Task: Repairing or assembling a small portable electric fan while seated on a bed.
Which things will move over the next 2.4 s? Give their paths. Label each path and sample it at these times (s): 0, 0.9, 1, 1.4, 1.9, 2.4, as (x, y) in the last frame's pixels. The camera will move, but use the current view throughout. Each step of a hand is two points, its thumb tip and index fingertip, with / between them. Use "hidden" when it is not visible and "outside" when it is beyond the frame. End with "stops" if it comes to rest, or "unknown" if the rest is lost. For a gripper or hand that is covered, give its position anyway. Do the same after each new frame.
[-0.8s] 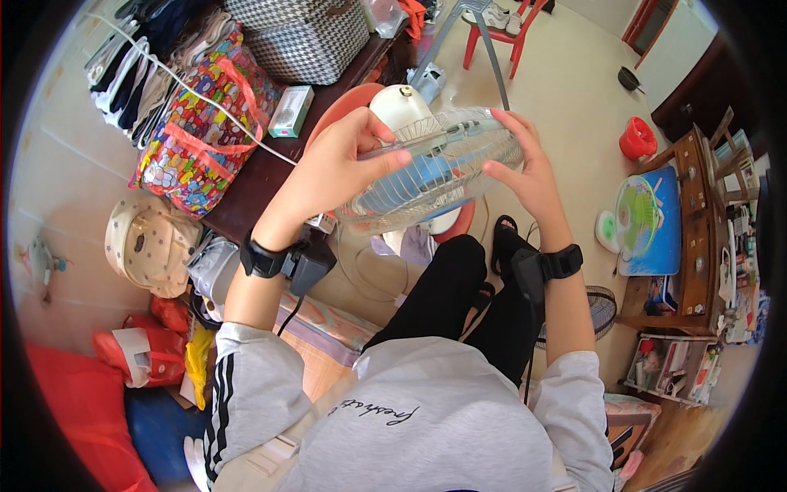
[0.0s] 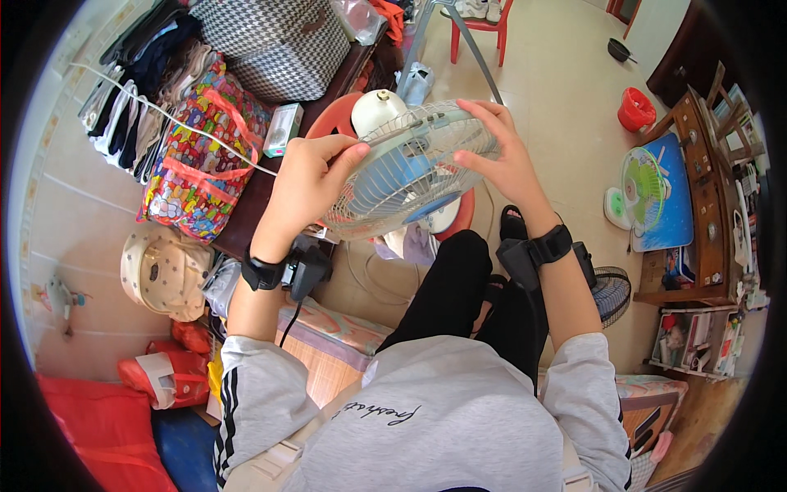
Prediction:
white desk fan with blue blades and wire cage: (406, 170) (409, 170) (408, 169) (424, 156) (421, 147) (425, 144)
screwdriver with translucent handle: hidden (313, 142) (315, 138) (381, 141) (371, 156) (368, 152)
left hand: (361, 153)/(359, 145) (350, 158)/(341, 167) (353, 158)/(342, 167) (414, 211)/(387, 122) (403, 208)/(378, 142) (411, 208)/(379, 134)
right hand: (456, 160)/(463, 107) (461, 168)/(474, 123) (462, 168)/(476, 127) (444, 188)/(463, 151) (438, 189)/(457, 147) (439, 192)/(464, 149)

